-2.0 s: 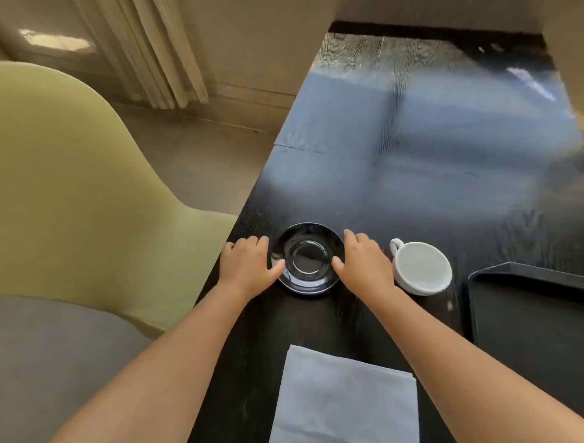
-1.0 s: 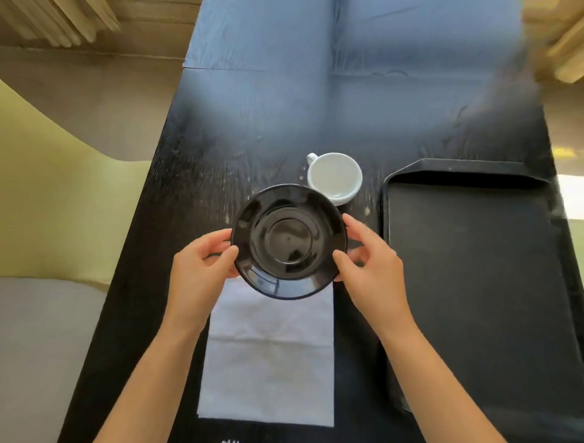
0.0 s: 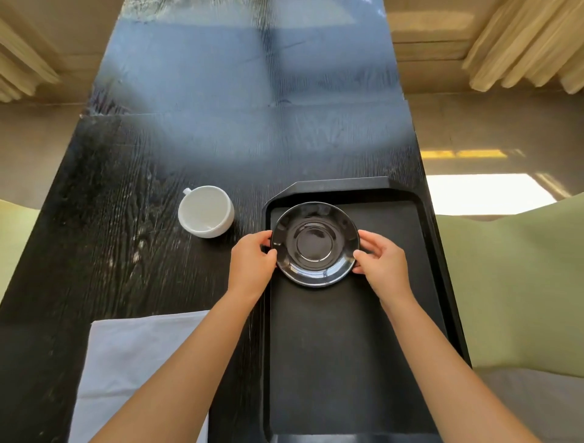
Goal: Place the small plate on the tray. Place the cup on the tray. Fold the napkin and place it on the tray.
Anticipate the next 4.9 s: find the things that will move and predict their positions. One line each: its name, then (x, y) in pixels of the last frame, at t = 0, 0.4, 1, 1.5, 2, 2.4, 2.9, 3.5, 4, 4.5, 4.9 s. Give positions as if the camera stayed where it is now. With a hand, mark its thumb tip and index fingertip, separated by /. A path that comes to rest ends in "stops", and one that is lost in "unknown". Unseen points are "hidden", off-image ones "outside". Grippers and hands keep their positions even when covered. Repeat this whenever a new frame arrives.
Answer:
white cup: (206, 211) (206, 211) (206, 211) (211, 222) (283, 353) (305, 403) stops
white cloth napkin: (137, 384) (137, 384) (137, 384) (137, 384) (137, 384) (137, 384) (137, 384) (137, 384) (137, 384) (132, 400) outside
left hand: (274, 248)/(284, 236) (275, 247)/(276, 229) (211, 254)/(197, 215) (208, 253)/(200, 242) (260, 405)/(260, 366) outside/(280, 418) outside/(281, 411) outside/(114, 428) outside/(96, 435) outside outside
right hand: (356, 253)/(358, 231) (355, 252)/(357, 232) (238, 231)/(218, 198) (238, 242)/(237, 223) (311, 393)/(313, 360) (331, 442)/(334, 415) outside/(332, 414) outside outside outside outside

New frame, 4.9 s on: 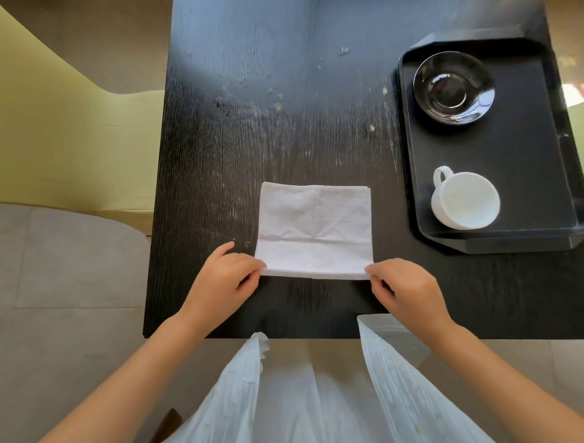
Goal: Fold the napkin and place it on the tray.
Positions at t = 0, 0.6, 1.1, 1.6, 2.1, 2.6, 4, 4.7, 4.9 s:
white cloth napkin: (315, 234) (315, 212) (317, 211) (318, 214) (314, 212) (314, 217) (542, 108) (561, 121) (540, 133)
left hand: (253, 274)/(261, 268) (268, 177)/(269, 174) (312, 205)/(312, 176) (279, 208)/(268, 182) (264, 203)/(251, 194) (269, 212)/(266, 209) (458, 67)/(471, 57) (555, 75)/(553, 65) (534, 104)/(538, 81)
right hand: (378, 276)/(372, 273) (371, 185)/(369, 188) (327, 209)/(332, 178) (357, 209)/(370, 179) (364, 210)/(381, 196) (364, 214)/(368, 213) outside outside (562, 170)/(574, 162)

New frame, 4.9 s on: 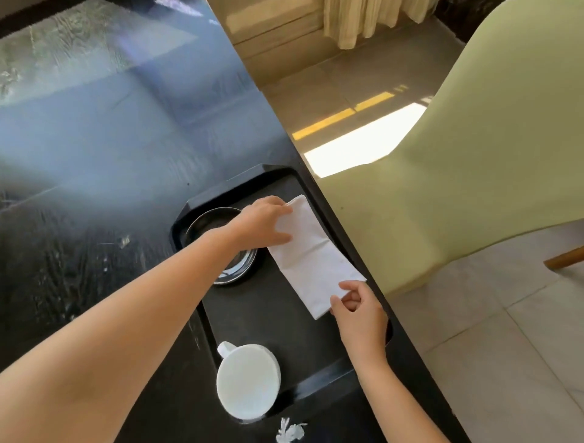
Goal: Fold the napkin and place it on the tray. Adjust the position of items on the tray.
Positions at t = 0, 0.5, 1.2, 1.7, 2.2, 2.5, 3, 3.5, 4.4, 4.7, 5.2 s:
white cup: (248, 382) (248, 382) (248, 382) (248, 382) (248, 382) (248, 382) (248, 382) (252, 370) (254, 332) (256, 336) (256, 336)
left hand: (290, 235)/(291, 207) (303, 263)/(303, 209) (300, 260)/(305, 232) (213, 289)/(206, 259) (218, 295)/(212, 277) (220, 296)/(214, 281) (243, 421)/(226, 374) (236, 410)/(233, 400) (237, 360)/(225, 328) (292, 277)/(290, 231) (301, 277)/(307, 234)
right hand: (332, 296)/(338, 285) (333, 311)/(341, 284) (326, 302)/(330, 280) (251, 263)/(237, 243) (253, 274)/(250, 259) (256, 277)/(253, 262) (278, 382)/(253, 354) (270, 373)/(279, 364) (282, 338)/(272, 315) (327, 305)/(319, 271) (325, 312)/(319, 279)

